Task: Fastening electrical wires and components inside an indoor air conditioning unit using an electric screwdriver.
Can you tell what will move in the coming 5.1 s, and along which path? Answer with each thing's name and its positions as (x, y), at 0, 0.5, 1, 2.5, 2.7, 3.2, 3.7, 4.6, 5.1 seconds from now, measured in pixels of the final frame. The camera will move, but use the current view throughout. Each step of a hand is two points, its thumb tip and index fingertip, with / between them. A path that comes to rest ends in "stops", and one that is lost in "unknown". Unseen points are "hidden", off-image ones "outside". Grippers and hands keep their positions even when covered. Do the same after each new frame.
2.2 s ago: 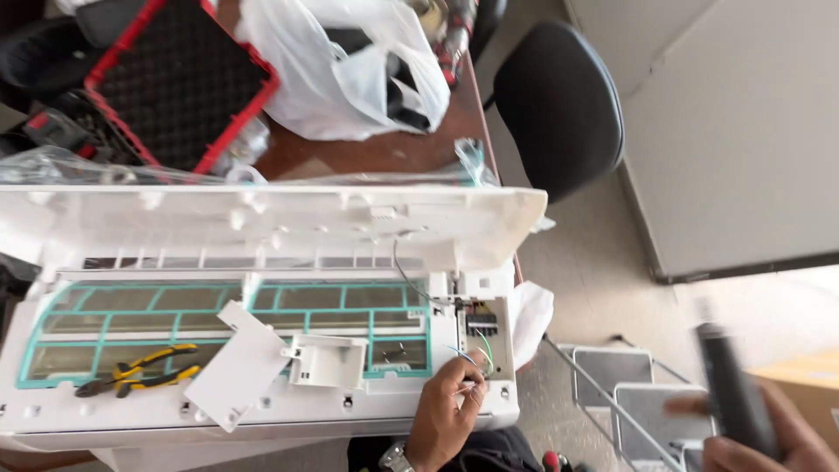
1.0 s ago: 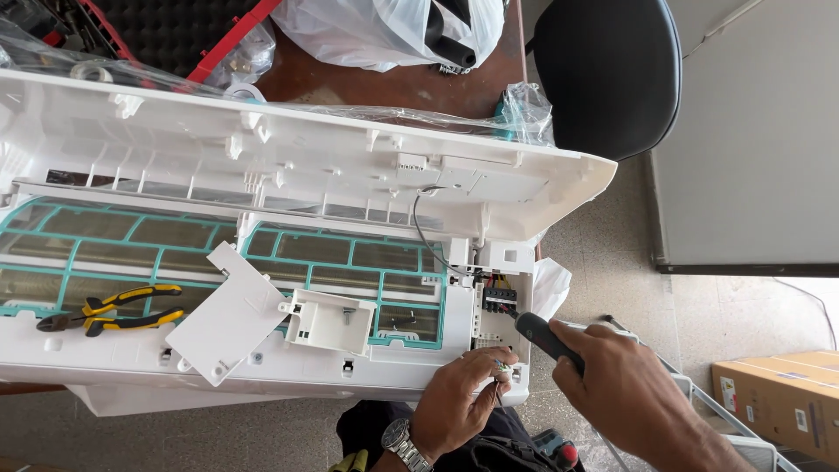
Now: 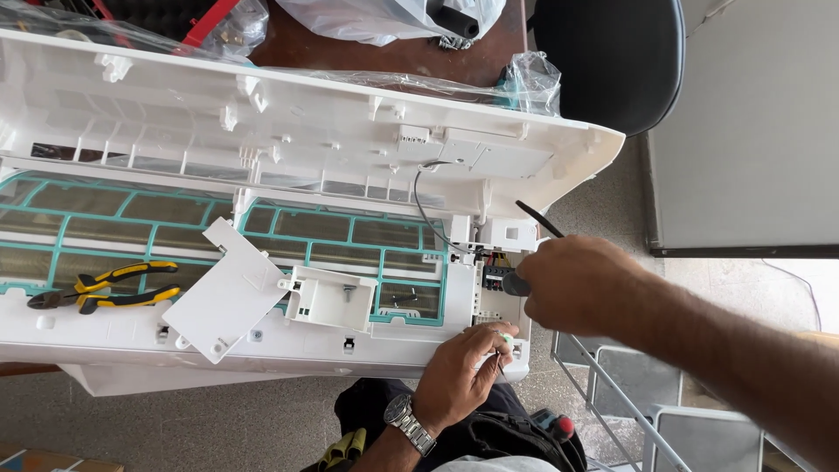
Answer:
dark green electric screwdriver: (520, 281) (528, 283) (533, 283) hidden hidden (548, 289) (547, 276) (519, 282) hidden
bundle of colored electrical wires: (502, 344) (502, 327) (509, 320) (512, 315) (512, 311) (520, 316) (521, 311) (520, 317) hidden
left hand: (503, 356)/(503, 358) (501, 344)/(504, 338) (495, 310)/(486, 319) (508, 314)/(501, 322) (509, 310)/(501, 319) (503, 310)/(499, 322) (505, 313)/(497, 321) (498, 299)/(497, 315) (494, 298)/(495, 314)
right hand: (540, 299)/(539, 294) (542, 296)/(545, 300) (541, 283)/(565, 299) (541, 260)/(536, 280) (544, 261)/(540, 279) (551, 268)/(567, 291) (546, 254)/(575, 276) (546, 289)/(559, 304) (539, 285)/(550, 307)

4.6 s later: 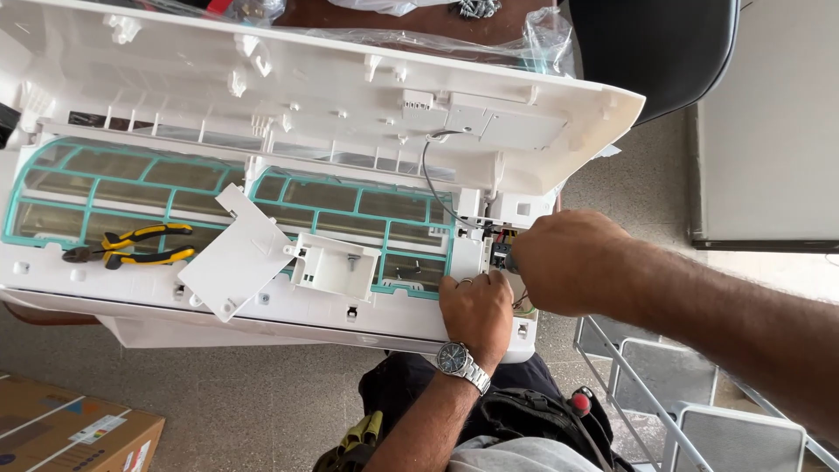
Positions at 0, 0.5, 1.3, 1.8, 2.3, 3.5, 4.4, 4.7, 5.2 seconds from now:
dark green electric screwdriver: (511, 261) hidden hidden hidden (510, 262) (568, 261) (522, 268) stops
left hand: (498, 281)/(497, 296) (495, 279)/(495, 296) (496, 279)/(496, 291) (496, 282)/(495, 292) (496, 281)/(497, 292) (496, 283)/(493, 280) (490, 291)/(480, 298) stops
right hand: (539, 269)/(553, 286) (532, 265)/(543, 288) (531, 266)/(545, 289) (529, 273)/(545, 295) (538, 266)/(548, 292) (587, 266)/(589, 280) (533, 277)/(549, 277) (538, 272)/(550, 269) (542, 278)/(548, 275)

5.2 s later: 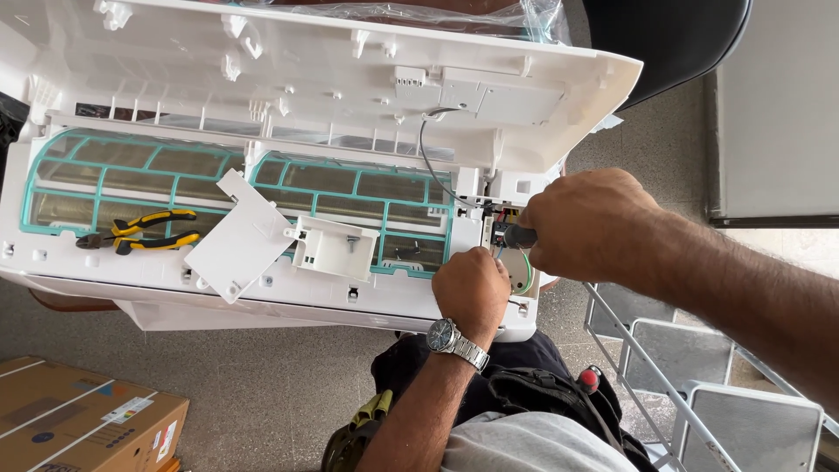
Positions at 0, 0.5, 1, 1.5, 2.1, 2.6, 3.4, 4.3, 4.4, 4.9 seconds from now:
dark green electric screwdriver: (523, 236) (494, 240) (500, 239) (507, 234) hidden hidden hidden hidden hidden (582, 239)
left hand: (493, 264)/(484, 270) (491, 264)/(485, 272) (494, 264)/(485, 269) (496, 260)/(488, 268) (495, 266)/(491, 275) (493, 270)/(491, 273) (493, 272)/(491, 273) (498, 269)/(494, 272) (497, 263)/(492, 271) (520, 272)/(521, 267)
right hand: (542, 245)/(549, 244) (519, 241)/(539, 256) (522, 229)/(543, 245) (538, 232)/(548, 249) (529, 251)/(544, 274) (524, 242)/(542, 264) (521, 244)/(538, 262) (521, 250)/(534, 274) (523, 247)/(535, 272) (594, 252)/(603, 268)

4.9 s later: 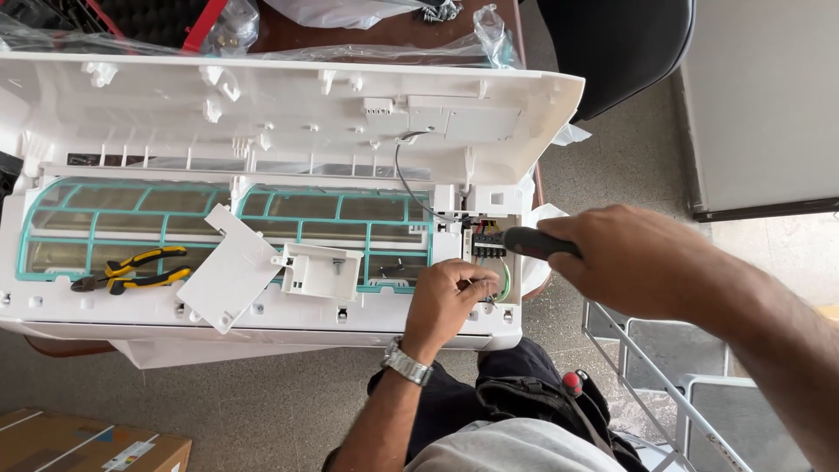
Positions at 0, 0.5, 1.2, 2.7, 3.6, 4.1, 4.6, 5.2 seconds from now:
dark green electric screwdriver: (541, 245) (578, 256) (576, 252) (548, 242) (558, 244) (543, 231) (575, 246) (617, 256)
left hand: (496, 281)/(497, 276) (513, 287)/(511, 277) (485, 280)/(501, 280) (486, 280)/(490, 283) (496, 294)/(494, 296) (490, 276)/(501, 254) (514, 262)/(522, 260) (492, 278)/(496, 284)
right hand: (552, 256)/(563, 270) (591, 266)/(576, 250) (589, 262)/(578, 255) (527, 293)/(525, 271) (532, 288)/(543, 281) (512, 273)/(525, 263) (558, 281)/(562, 276) (640, 273)/(614, 245)

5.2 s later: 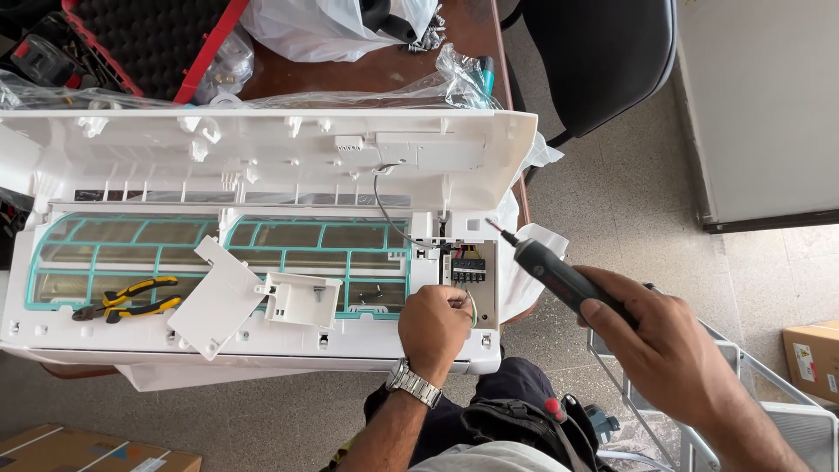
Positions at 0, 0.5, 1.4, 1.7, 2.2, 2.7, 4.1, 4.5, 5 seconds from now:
dark green electric screwdriver: (570, 286) (568, 291) (476, 289) (471, 289) (466, 288) (450, 281) (445, 278) (449, 279) (451, 280)
left hand: (465, 303)/(470, 309) (471, 298)/(471, 307) (457, 310)/(457, 308) (456, 309)/(454, 307) (447, 305)/(445, 310) (444, 301)/(446, 309) (447, 302)/(447, 308) (452, 294)/(451, 305) (452, 293)/(452, 304)
right hand: (590, 304)/(570, 274) (572, 310)/(561, 274) (487, 307)/(473, 286) (491, 302)/(480, 303) (480, 311)/(476, 287) (468, 296)/(479, 294) (450, 285)/(472, 284) (458, 288)/(480, 290) (472, 285)/(487, 296)

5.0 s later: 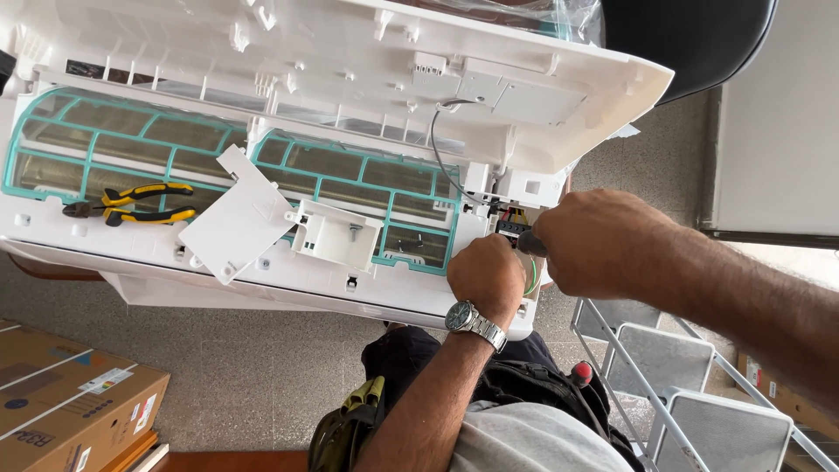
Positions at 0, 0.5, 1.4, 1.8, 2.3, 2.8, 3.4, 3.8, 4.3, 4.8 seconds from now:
dark green electric screwdriver: (532, 243) (528, 241) (526, 239) (523, 242) (548, 243) (612, 300) (622, 297) (634, 295) (643, 287) (631, 304)
left hand: (503, 256)/(499, 268) (504, 253)/(500, 265) (503, 253)/(501, 264) (504, 254)/(500, 265) (512, 265)/(502, 272) (539, 276)/(540, 267) (519, 258)/(519, 275) (532, 262)/(524, 274) (535, 270)/(525, 285) (528, 271)/(524, 290)
right hand: (558, 253)/(570, 267) (556, 247)/(569, 264) (556, 248)/(568, 262) (556, 252)/(561, 270) (570, 260)/(573, 263) (618, 330)/(619, 288) (626, 322)/(627, 283) (640, 316)/(636, 281) (654, 311)/(643, 272) (641, 326)/(632, 289)

